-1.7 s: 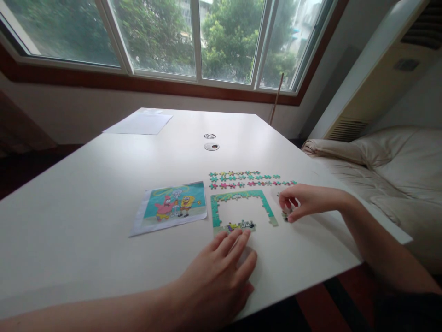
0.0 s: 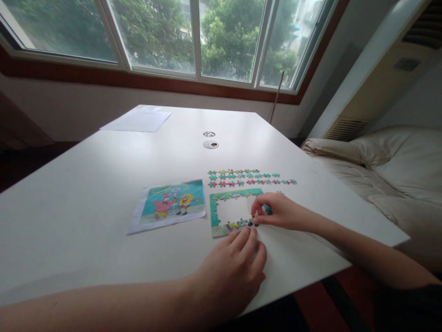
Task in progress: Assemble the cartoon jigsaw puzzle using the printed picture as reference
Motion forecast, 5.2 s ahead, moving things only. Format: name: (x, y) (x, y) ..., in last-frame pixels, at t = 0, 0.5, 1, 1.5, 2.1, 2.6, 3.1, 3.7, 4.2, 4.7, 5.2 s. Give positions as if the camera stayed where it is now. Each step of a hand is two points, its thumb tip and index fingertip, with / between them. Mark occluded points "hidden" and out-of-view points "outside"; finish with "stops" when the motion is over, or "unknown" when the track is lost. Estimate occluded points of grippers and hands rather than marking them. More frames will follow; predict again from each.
small pale green edge piece: (280, 193) (280, 194) (272, 207) (261, 221) (265, 226) stops
long pale green edge piece: (293, 214) (293, 214) (293, 214) (293, 213) (293, 212) (277, 218) (266, 220) (267, 221) (271, 224) stops
left hand: (265, 274)/(263, 248) (264, 275)/(263, 248) (264, 275)/(264, 248) (263, 275)/(264, 249) (265, 276)/(265, 248) (272, 273)/(268, 246) (271, 274)/(269, 248) (271, 273)/(269, 248) (252, 265)/(256, 237) (206, 247)/(216, 234) (207, 249)/(219, 234)
right hand: (256, 220)/(255, 216) (283, 198)/(280, 193) (274, 211)/(277, 209) (263, 220)/(263, 221) (295, 216)/(292, 208) (280, 222)/(283, 217) (268, 221)/(268, 217) (272, 222)/(271, 221) (276, 216)/(271, 212) (273, 219)/(261, 192) (276, 221)/(263, 194)

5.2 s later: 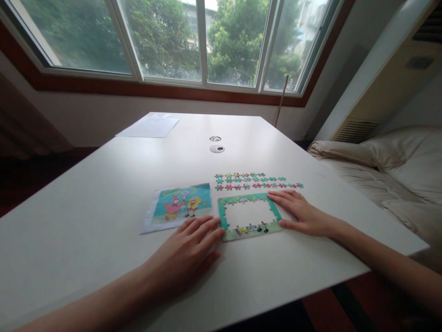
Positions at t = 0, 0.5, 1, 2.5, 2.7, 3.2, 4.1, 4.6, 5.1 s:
teal inner puzzle piece: (282, 180) (282, 180) (282, 180) (284, 179) (284, 178) (271, 181) (270, 190) (259, 197) (228, 207)
left hand: (213, 248)/(225, 234) (193, 243)/(190, 228) (195, 246)/(191, 227) (195, 245)/(191, 226) (194, 245)/(193, 226) (200, 249)/(208, 236) (199, 249)/(211, 238) (208, 245)/(219, 235) (223, 230)/(227, 226)
right hand: (280, 223)/(268, 197) (281, 224)/(268, 197) (281, 227)/(268, 199) (286, 181)/(283, 180) (286, 181)/(284, 179) (272, 187)/(268, 182) (269, 188)/(269, 189) (261, 205)/(254, 199) (231, 208)/(229, 205)

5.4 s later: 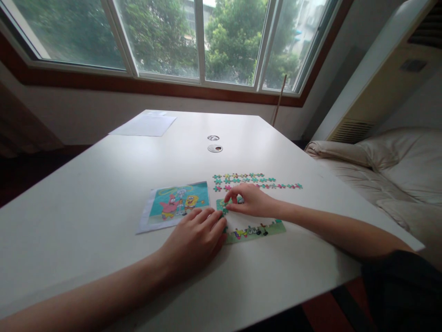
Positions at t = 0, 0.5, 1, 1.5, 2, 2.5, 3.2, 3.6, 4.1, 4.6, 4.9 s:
left hand: (223, 232)/(226, 226) (222, 232)/(226, 225) (223, 231)/(226, 225) (222, 231)/(226, 225) (222, 232)/(226, 226) (222, 232)/(226, 226) (219, 232)/(225, 225) (217, 233)/(223, 225) (223, 244)/(227, 244) (224, 248)/(228, 246) (225, 248)/(228, 247)
right hand: (228, 206)/(227, 204) (228, 212)/(229, 205) (229, 213)/(228, 206) (227, 215)/(228, 209) (229, 215)/(229, 212) (247, 215)/(236, 208) (239, 221)/(229, 211) (246, 232)/(234, 219) (252, 239)/(242, 236) (250, 243)/(242, 238) (252, 244)/(242, 239)

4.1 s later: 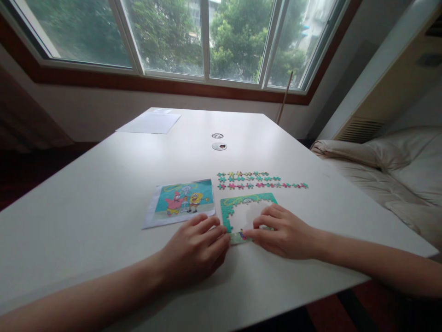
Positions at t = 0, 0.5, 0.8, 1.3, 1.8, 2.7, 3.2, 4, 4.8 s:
teal inner puzzle piece: (277, 179) (277, 179) (277, 179) (277, 179) (277, 179) (277, 178) (277, 177) (278, 177) (235, 229)
left hand: (228, 243)/(231, 243) (229, 247)/(232, 244) (229, 247)/(233, 245) (229, 246)/(235, 242) (225, 241)/(232, 237) (226, 242)/(232, 239) (227, 240)/(231, 240) (229, 252)/(235, 245) (232, 270)/(241, 260)
right hand: (257, 239)/(246, 235) (255, 243)/(246, 237) (257, 243)/(246, 238) (257, 242)/(247, 238) (257, 243)/(246, 237) (281, 178)/(280, 178) (283, 173)/(279, 173) (280, 180)/(278, 176) (238, 227)/(233, 226)

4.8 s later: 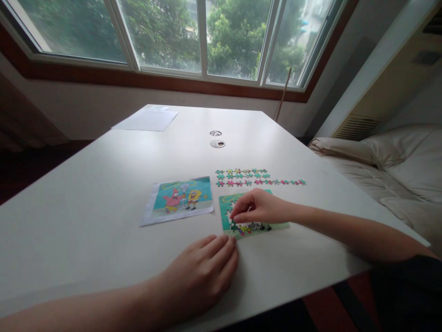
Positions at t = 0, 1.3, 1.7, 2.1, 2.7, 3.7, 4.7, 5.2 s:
pink and teal puzzle piece: (220, 184) (220, 184) (220, 184) (220, 184) (220, 184) (219, 183) (231, 213) (231, 213)
left hand: (231, 265)/(239, 256) (231, 266)/(239, 258) (231, 266)/(236, 259) (231, 263)/(236, 251) (232, 261)/(237, 250) (231, 260)/(233, 232) stops
right hand: (236, 224)/(232, 222) (233, 220)/(229, 221) (235, 220)/(230, 216) (255, 241)/(245, 232) (252, 247)/(242, 235) (222, 184)/(222, 182) (232, 214)/(232, 212) (232, 214)/(234, 213)

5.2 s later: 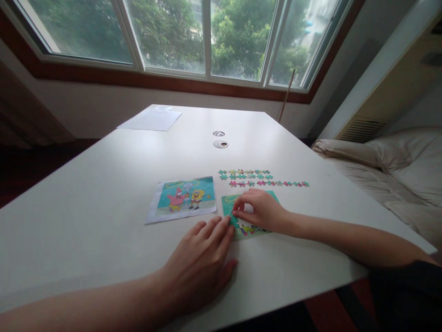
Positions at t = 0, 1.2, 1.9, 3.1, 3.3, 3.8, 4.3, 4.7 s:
teal puzzle piece with pink patch: (305, 184) (305, 184) (305, 184) (307, 183) (308, 184) (263, 194) (269, 191) (284, 193)
left hand: (234, 259)/(235, 230) (234, 248)/(239, 227) (232, 241)/(234, 217) stops
right hand: (235, 214)/(237, 213) (285, 227)/(271, 195) (285, 228)/(272, 197) (309, 186)/(306, 184) (308, 186)/(309, 185) (266, 196)/(263, 192) (273, 192)/(268, 190) (287, 191)/(283, 190)

